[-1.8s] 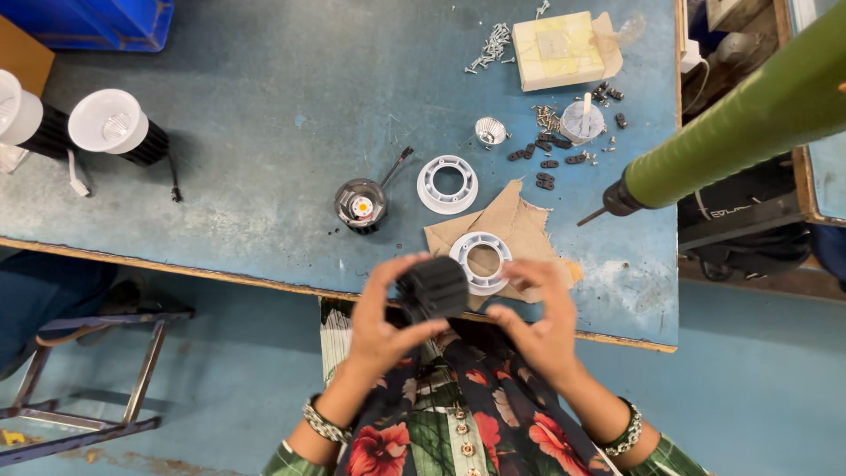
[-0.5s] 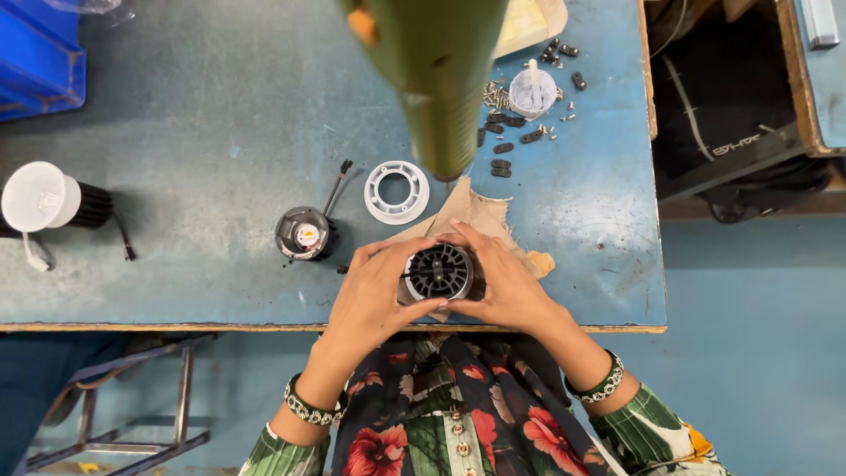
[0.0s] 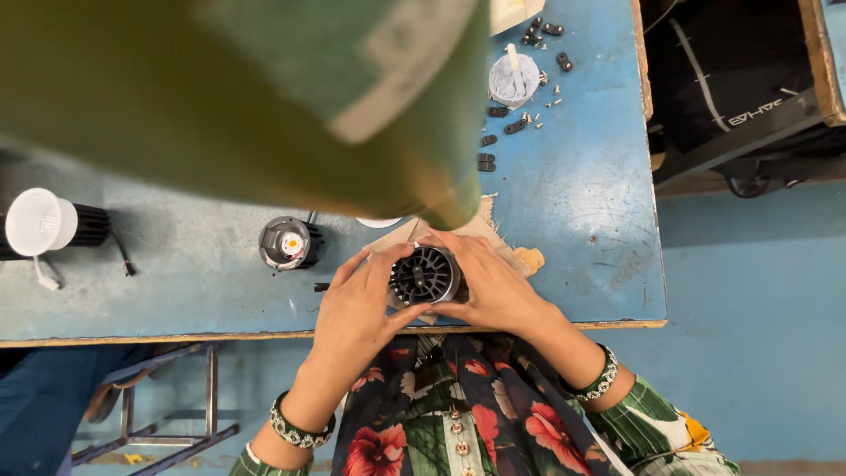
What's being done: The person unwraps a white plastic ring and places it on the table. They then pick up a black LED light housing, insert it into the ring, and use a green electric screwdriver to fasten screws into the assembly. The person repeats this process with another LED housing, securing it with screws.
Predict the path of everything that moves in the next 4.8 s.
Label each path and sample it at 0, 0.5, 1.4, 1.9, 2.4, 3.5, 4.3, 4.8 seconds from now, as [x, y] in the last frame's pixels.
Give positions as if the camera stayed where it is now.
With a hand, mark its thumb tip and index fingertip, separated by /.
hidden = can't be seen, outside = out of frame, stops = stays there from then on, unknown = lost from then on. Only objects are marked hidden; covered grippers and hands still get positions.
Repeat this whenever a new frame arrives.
black finned LED housing: [423, 275] [422, 275] [432, 279] [426, 278] [428, 276] [435, 274] [442, 278] [445, 280]
white plastic ring: [428, 275] [421, 278] [415, 289] [412, 285] [413, 278] [439, 275] [449, 278] [454, 279]
left hand: [428, 304]/[404, 249] [415, 343]/[397, 317] [429, 318]/[391, 265] [422, 313]/[384, 262] [424, 309]/[389, 258] [460, 321]/[409, 241] [466, 300]/[446, 248] [466, 304]/[449, 248]
right hand: [431, 311]/[431, 230] [430, 320]/[433, 228] [445, 308]/[435, 241] [446, 305]/[432, 242] [441, 307]/[433, 245] [454, 310]/[463, 234] [462, 301]/[469, 240] [466, 304]/[472, 241]

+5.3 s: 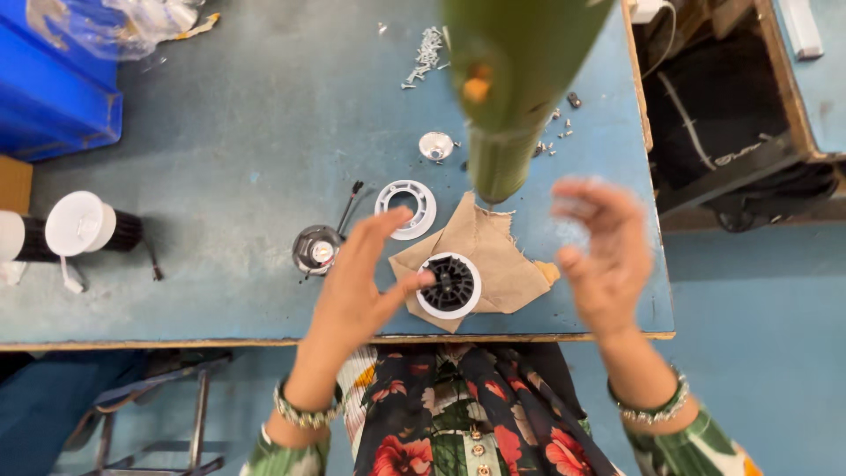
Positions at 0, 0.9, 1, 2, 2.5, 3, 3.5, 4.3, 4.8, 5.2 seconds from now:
green electric screwdriver: [513, 79] [733, 206] [734, 203] [701, 195] [722, 195] [697, 186] [688, 184] [669, 179] [667, 161] [585, 154]
small silver screw: hidden hidden hidden hidden [446, 224] [440, 252] [439, 252] [438, 259] [448, 266] hidden
left hand: [435, 282]/[409, 215] [446, 137]/[449, 144] [451, 139]/[451, 147] [448, 158]/[450, 153] [441, 228]/[431, 202] [432, 254]/[423, 217] [432, 254]/[423, 219] [435, 259]/[427, 221] [451, 303]/[441, 239] [456, 295]/[451, 239]
right hand: [554, 252]/[586, 175] [794, 287]/[675, 165] [770, 292]/[668, 161] [685, 282]/[631, 176] outside/[719, 147] outside/[720, 125] outside/[708, 127] outside/[675, 136] [794, 237]/[618, 152] [618, 236]/[511, 158]

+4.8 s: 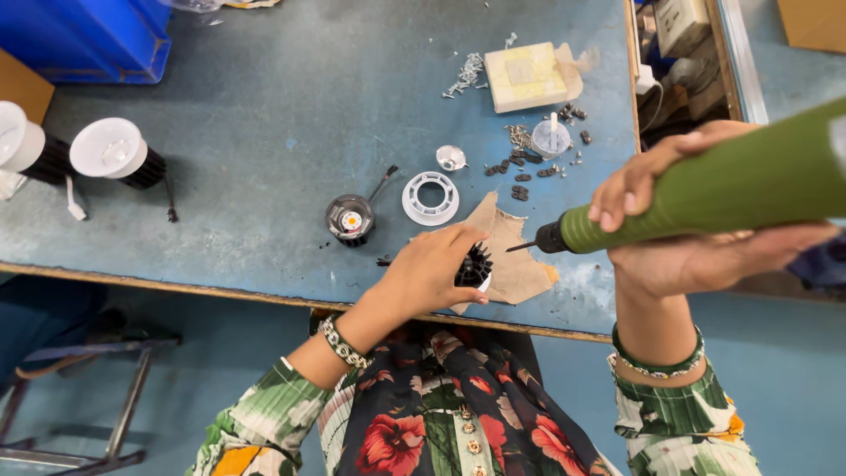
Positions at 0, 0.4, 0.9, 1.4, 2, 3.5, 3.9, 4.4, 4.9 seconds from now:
green electric screwdriver: [720, 188] [670, 168] [649, 176] [532, 174] [560, 143] [722, 186] [667, 212] [629, 203] [624, 202]
left hand: [477, 299]/[480, 237] [484, 292]/[490, 239] [484, 297]/[490, 243] [465, 298]/[471, 263] [479, 300]/[480, 248] [487, 167]/[478, 160] [438, 246]/[446, 233] [436, 257]/[441, 247] [436, 262]/[436, 234]
right hand: [833, 250]/[687, 170] [694, 228]/[589, 163] [676, 243]/[572, 174] [588, 241]/[520, 171] [624, 203]/[521, 142] [809, 216]/[685, 181] [838, 230]/[721, 149] [733, 205]/[684, 200] [766, 229]/[667, 201]

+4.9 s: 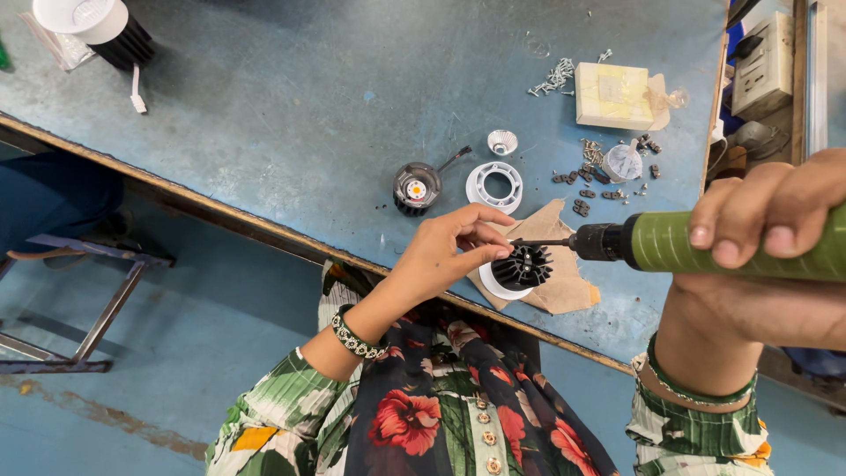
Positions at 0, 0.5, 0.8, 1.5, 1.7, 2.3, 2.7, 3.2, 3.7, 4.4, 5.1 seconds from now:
black finned LED housing: [521, 266] [532, 258] [524, 260] [532, 255] [534, 253] [517, 276] [520, 277] [512, 280] [507, 292] [524, 277] [542, 262]
white plastic ring: [509, 274] [511, 271] [512, 270] [525, 278] [529, 280] [519, 283] [520, 287] [513, 290] [508, 301] [525, 286] [542, 271]
green electric screwdriver: [740, 243] [775, 224] [809, 245] outside outside [820, 260] [808, 272] [745, 256] [646, 198] [634, 197] [747, 153]
small silver screw: [514, 243] [569, 219] [597, 233] [649, 274] [668, 283] hidden hidden hidden hidden hidden hidden
left hand: [505, 251]/[509, 223] [533, 289]/[520, 241] [514, 264]/[530, 270] [566, 267]/[554, 249] [564, 257]/[543, 248] [519, 244]/[508, 261] [519, 244]/[503, 265] [514, 245]/[496, 264] [507, 257]/[504, 258] [491, 251]/[509, 243] [538, 228]/[543, 240]
right hand: outside/[789, 255] outside/[810, 229] outside outside outside outside/[720, 226] outside/[696, 229] [770, 308]/[650, 231] [729, 284]/[600, 198] [701, 279]/[593, 211] [824, 223]/[661, 168]

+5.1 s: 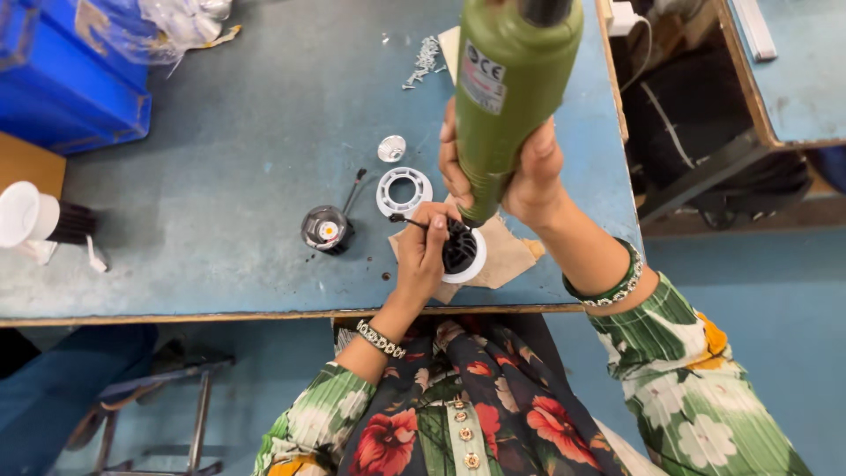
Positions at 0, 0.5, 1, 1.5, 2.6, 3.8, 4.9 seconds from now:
black finned LED housing: [457, 249] [455, 239] [473, 250] [479, 238] [478, 239] [471, 230] [160, 167]
white plastic ring: [461, 257] [448, 254] [456, 269] [459, 258] [455, 260] [457, 248] [133, 166]
green electric screwdriver: [505, 93] [567, 77] [594, 189] [579, 190] [559, 190] [566, 149] [566, 149]
left hand: [437, 221]/[452, 227] [439, 214]/[439, 211] [474, 210]/[484, 228] [464, 199]/[486, 217] [466, 202]/[485, 221] [474, 285]/[432, 219] [143, 201]/[158, 152]
right hand: [559, 138]/[451, 140] [635, 124]/[504, 120] [687, 236]/[542, 177] [663, 229]/[545, 168] [590, 241]/[511, 184] [660, 173]/[677, 130] [537, 247]/[538, 231]

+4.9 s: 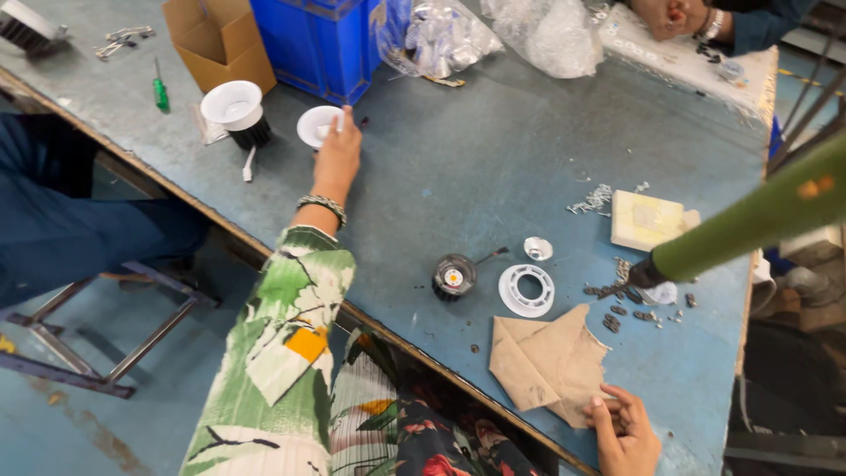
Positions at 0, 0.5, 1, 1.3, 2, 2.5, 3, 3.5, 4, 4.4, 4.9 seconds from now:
black finned LED housing: [330, 138] [302, 142] [296, 150] stops
white plastic ring: [321, 127] [300, 129] [286, 132] stops
black finned LED housing: [453, 276] [453, 276] [453, 276] [453, 276] [453, 276] [453, 276] [453, 276] [453, 276] [453, 276] [453, 276] [513, 366]
left hand: [314, 156]/[350, 131] [339, 153]/[344, 138] [361, 271]/[360, 261] [375, 276]/[383, 269] [380, 291]/[388, 285] [380, 289]/[386, 283] [456, 380]/[457, 358] [473, 357]/[472, 341] [452, 412]/[465, 402] [430, 354]/[414, 337] [509, 401]/[506, 341]
right hand: [597, 401]/[604, 388] [604, 400]/[611, 387] [611, 436]/[616, 435] [612, 436]/[617, 433] [617, 437]/[622, 434] [628, 426]/[635, 431] [632, 421]/[634, 430] [632, 427]/[632, 431] [629, 421]/[630, 428] [614, 431]/[614, 437] [504, 411]/[555, 359]

